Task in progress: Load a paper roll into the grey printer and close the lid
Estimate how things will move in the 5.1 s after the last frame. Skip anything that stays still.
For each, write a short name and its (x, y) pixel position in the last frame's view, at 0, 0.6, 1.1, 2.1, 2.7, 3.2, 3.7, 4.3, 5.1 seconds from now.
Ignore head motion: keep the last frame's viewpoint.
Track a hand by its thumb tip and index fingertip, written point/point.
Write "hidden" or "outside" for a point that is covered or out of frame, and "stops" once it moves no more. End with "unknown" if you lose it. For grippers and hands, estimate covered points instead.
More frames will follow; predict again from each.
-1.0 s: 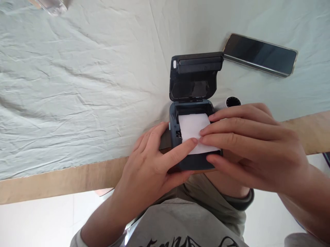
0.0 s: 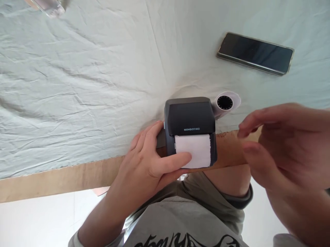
white paper roll with small core: (193, 148) (193, 147) (193, 147) (193, 147) (193, 147) (190, 128) (276, 81) (266, 90) (269, 92)
left hand: (181, 162)/(185, 153) (182, 159)/(178, 130) (194, 164)/(170, 115) (190, 164)/(167, 118) (192, 171)/(170, 117) stops

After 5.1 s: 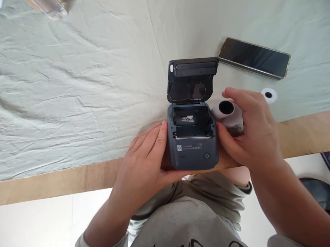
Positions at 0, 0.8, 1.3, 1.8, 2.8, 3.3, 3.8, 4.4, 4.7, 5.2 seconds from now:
thin white paper roll with wide black core: (225, 111) (227, 115) (221, 112) (200, 113) (192, 131) (192, 135) (196, 151) stops
left hand: (194, 170)/(173, 120) (196, 170)/(173, 119) (195, 169)/(171, 117) (195, 170)/(173, 116) (187, 167)/(188, 142) (185, 164)/(189, 150) (184, 164)/(189, 152) (188, 162)/(182, 134) (193, 166)/(174, 117) (192, 167)/(172, 118)
right hand: (217, 120)/(215, 90) (224, 124)/(238, 100) (214, 123)/(222, 119) (203, 119)/(210, 127) (201, 151)/(198, 150) (207, 118)/(216, 72) (218, 121)/(219, 89) (201, 126)/(195, 109) (204, 124)/(196, 106) (209, 116)/(197, 104)

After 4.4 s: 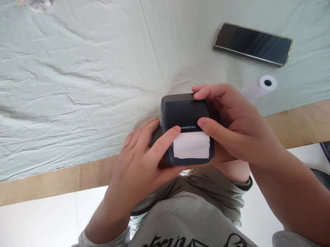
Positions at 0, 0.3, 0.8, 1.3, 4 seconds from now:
left hand: (183, 158)/(177, 129) (189, 162)/(166, 111) (189, 162)/(166, 112) (190, 161)/(174, 117) (195, 168)/(167, 113)
right hand: (195, 120)/(189, 103) (199, 118)/(191, 99) (203, 109)/(192, 97) (197, 129)/(189, 88) unknown

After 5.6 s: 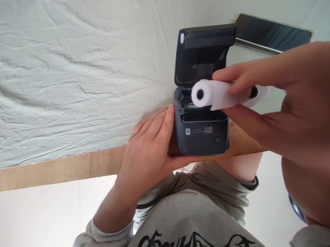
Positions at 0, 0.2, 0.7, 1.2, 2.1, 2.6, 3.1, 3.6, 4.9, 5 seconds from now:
white paper roll with small core: hidden (211, 89) (201, 105) (204, 120) (204, 135) (207, 134) stops
left hand: (204, 157)/(182, 101) (203, 157)/(182, 101) (203, 156)/(181, 96) (194, 152)/(196, 126) (192, 150)/(195, 138) (191, 149)/(191, 114) (194, 150)/(182, 101) (199, 155)/(177, 105) stops

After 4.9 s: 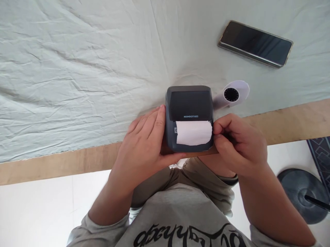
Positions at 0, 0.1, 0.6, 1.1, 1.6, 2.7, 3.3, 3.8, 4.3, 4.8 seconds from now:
right hand: (216, 136)/(216, 140) (214, 135)/(215, 140) (216, 132)/(213, 140) (207, 131)/(218, 143) (202, 134)/(212, 133) (217, 125)/(206, 124) (216, 123)/(207, 124) (214, 125)/(209, 126) (223, 125)/(208, 123) (218, 124)/(207, 123)

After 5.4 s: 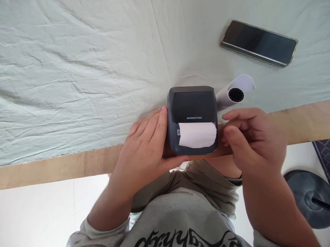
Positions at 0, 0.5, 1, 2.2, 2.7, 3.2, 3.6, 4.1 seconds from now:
white paper roll with small core: (197, 134) (197, 134) (197, 134) hidden (308, 79) (277, 86) (281, 84) (281, 84)
thin white paper roll with wide black core: (233, 95) (233, 95) (233, 95) (233, 95) (233, 95) (233, 95) (228, 96) (225, 101)
left hand: (191, 155)/(172, 105) (186, 151)/(173, 109) (186, 153)/(169, 107) (191, 153)/(170, 107) (187, 150)/(170, 106) stops
right hand: (220, 126)/(214, 123) (211, 131)/(199, 101) (212, 123)/(213, 101) unknown

